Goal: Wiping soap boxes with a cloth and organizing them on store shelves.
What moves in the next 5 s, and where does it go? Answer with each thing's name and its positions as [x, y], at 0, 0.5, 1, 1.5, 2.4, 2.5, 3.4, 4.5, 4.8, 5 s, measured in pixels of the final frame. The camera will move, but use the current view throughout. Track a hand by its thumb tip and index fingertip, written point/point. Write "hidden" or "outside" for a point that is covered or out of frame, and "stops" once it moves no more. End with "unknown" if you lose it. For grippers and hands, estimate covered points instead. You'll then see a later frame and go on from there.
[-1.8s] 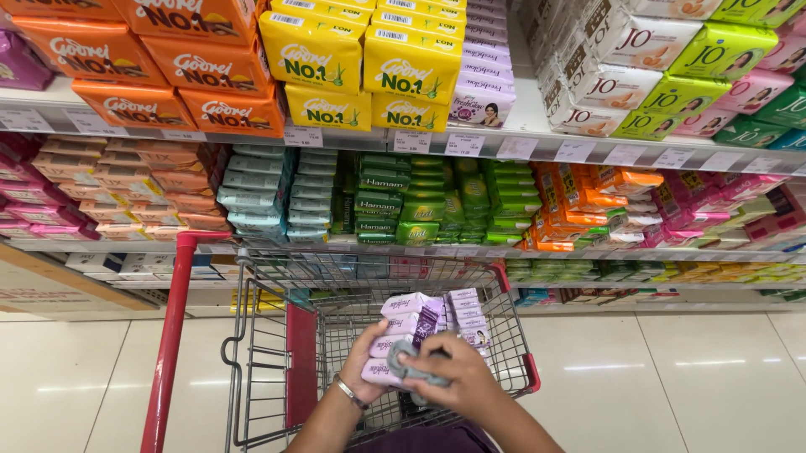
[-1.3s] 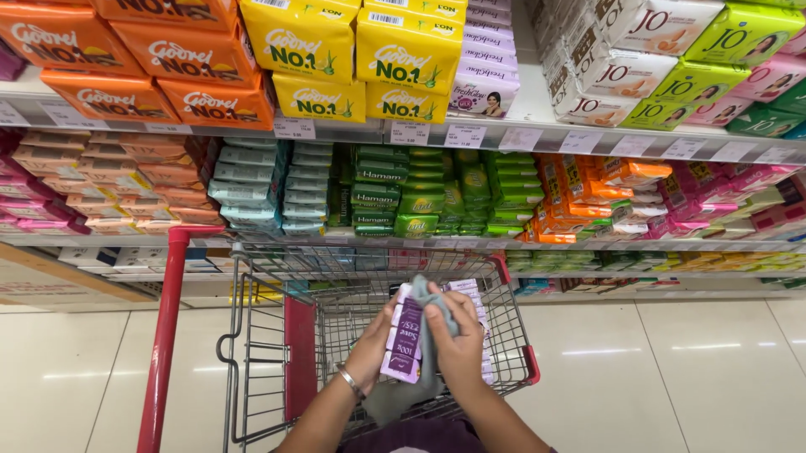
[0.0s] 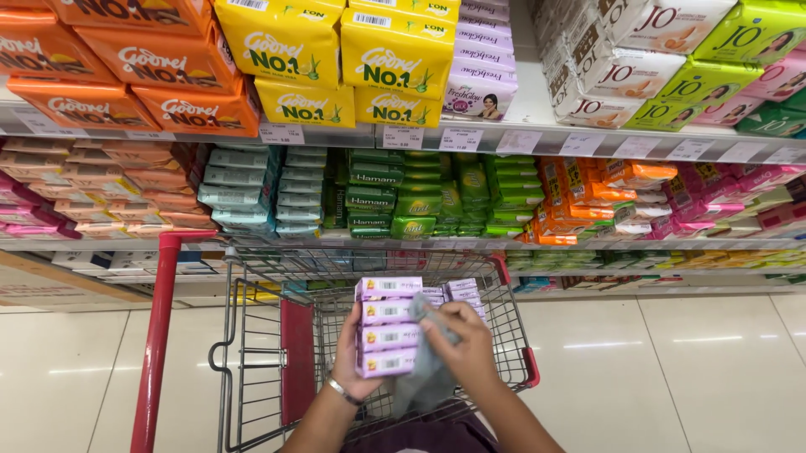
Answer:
gray cleaning cloth: [426, 365] [417, 368] [434, 349] [416, 301] [401, 341] [416, 360] [421, 319] [401, 320] [395, 324] [423, 346]
left hand: [352, 303]/[396, 299] [362, 311]/[392, 311] [375, 311]/[403, 311] [361, 300]/[407, 306] [343, 299]/[389, 295] [343, 301]/[390, 298] [356, 306]/[380, 303] [359, 310]/[398, 316] [363, 308]/[397, 309] [356, 309]/[393, 306]
right hand: [423, 335]/[422, 316] [423, 332]/[423, 311] [424, 314]/[419, 289] [409, 304]/[409, 286] [402, 351]/[397, 326] [405, 342]/[401, 319] [413, 325]/[408, 314] [397, 324]/[395, 296] [393, 330]/[392, 306] [408, 332]/[406, 315]

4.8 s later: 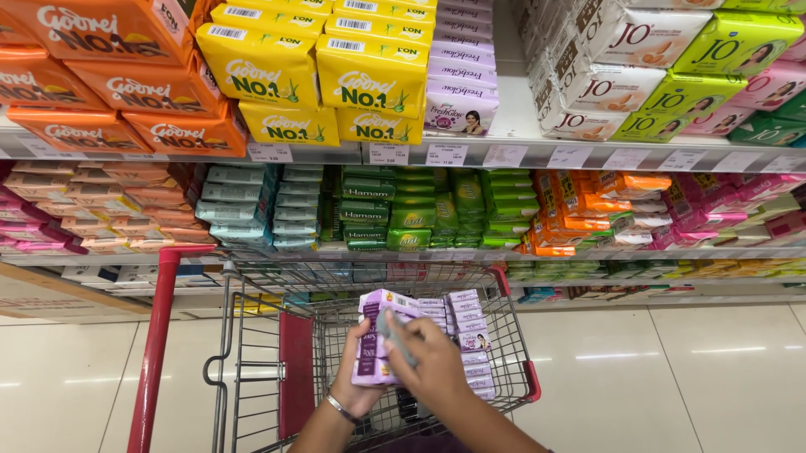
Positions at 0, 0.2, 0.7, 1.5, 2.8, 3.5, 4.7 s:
purple soap multipack: [382, 337] [382, 336] [384, 332] [478, 386] [468, 176] [466, 120] [466, 110]
gray cleaning cloth: [395, 337] [424, 359] [403, 371] [513, 370] hidden hidden hidden
left hand: [364, 321]/[398, 321] [358, 322]/[395, 319] [358, 319]/[392, 315] [484, 359]/[500, 374] [439, 196]/[433, 175] [450, 181]/[456, 131] [501, 174]/[523, 110]
right hand: [393, 343]/[393, 318] [409, 345]/[407, 328] [400, 381]/[394, 349] [534, 359]/[549, 354] [457, 234]/[491, 176] [461, 167]/[486, 113] [530, 58]/[510, 63]

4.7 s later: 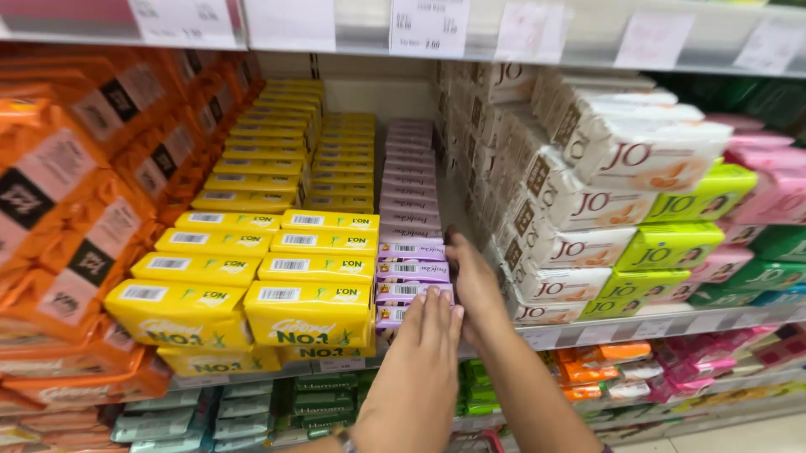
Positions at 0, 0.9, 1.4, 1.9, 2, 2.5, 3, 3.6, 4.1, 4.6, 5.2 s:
purple soap multipack: [413, 279] [434, 319] [434, 319] [434, 319] [434, 319] [434, 319] [418, 267] [415, 264] [406, 266] [391, 294] [345, 379]
left hand: [448, 377]/[458, 306] [446, 238]/[441, 202] [449, 215]/[447, 180] [441, 239]/[445, 211] [438, 239]/[443, 210] [443, 223]/[426, 210] [413, 311]/[428, 238] [419, 305]/[425, 260] [395, 367]/[416, 304] [402, 410]/[398, 346] outside
right hand: [461, 241]/[447, 239] [436, 167]/[429, 155] [431, 157]/[435, 145] [431, 160]/[425, 148] [431, 159]/[428, 147] [437, 140]/[414, 145] [431, 144]/[408, 143] [434, 157]/[416, 153] [452, 214]/[430, 215] [451, 264]/[431, 248] outside

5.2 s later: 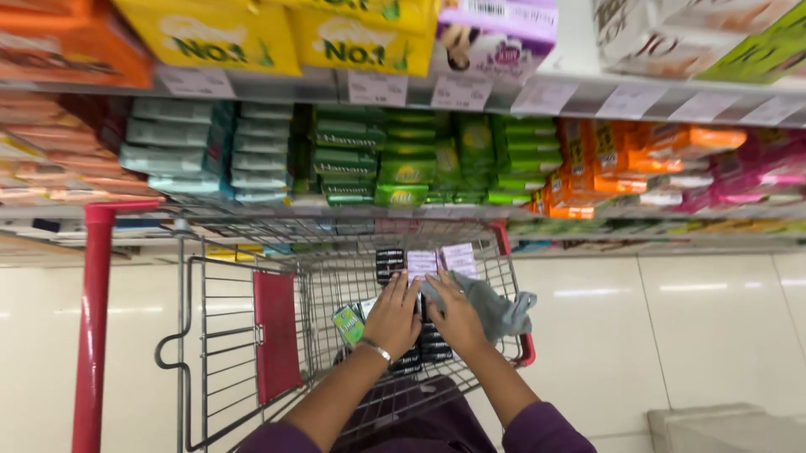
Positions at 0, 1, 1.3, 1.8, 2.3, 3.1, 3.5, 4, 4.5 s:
gray cleaning cloth: [494, 308] [494, 308] [494, 308] [460, 270] [489, 307] [456, 339] [440, 368] [435, 389] [418, 387]
purple soap multipack: hidden [439, 326] [442, 328] [443, 329] [380, 301] [378, 305] [385, 327] [395, 374] [370, 383]
left hand: [416, 317]/[414, 278] [445, 334]/[428, 323] [445, 326]/[428, 323] [428, 316]/[434, 318] [374, 307]/[387, 296] [374, 308]/[397, 297] [372, 306]/[402, 299] [382, 316]/[401, 288] [374, 319]/[401, 307]
right hand: [431, 302]/[429, 276] [459, 310]/[474, 309] [458, 303]/[475, 301] [448, 290]/[456, 289] [528, 319]/[521, 324] [396, 367]/[395, 347] [438, 392]/[436, 343] [407, 360]/[406, 320] [374, 381]/[373, 328]

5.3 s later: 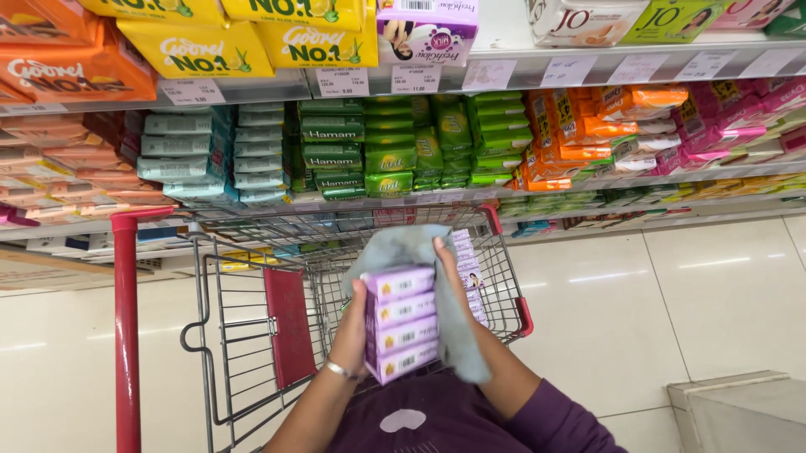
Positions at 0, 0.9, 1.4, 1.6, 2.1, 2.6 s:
gray cleaning cloth: [441, 283] [433, 280] [417, 315] [393, 293] [426, 301] [450, 297]
purple soap multipack: [403, 323] [383, 286] [374, 305] [351, 269] [389, 321] [400, 325]
left hand: [354, 281]/[401, 282] [355, 256]/[357, 237] [343, 266]/[370, 239] [341, 264]/[366, 240] [380, 299]/[378, 257] [348, 292]/[404, 283]
right hand: [436, 239]/[401, 254] [427, 247]/[406, 247] [406, 279]/[406, 254] [379, 327]/[377, 283] [414, 283]/[409, 258] [435, 267]/[424, 265]

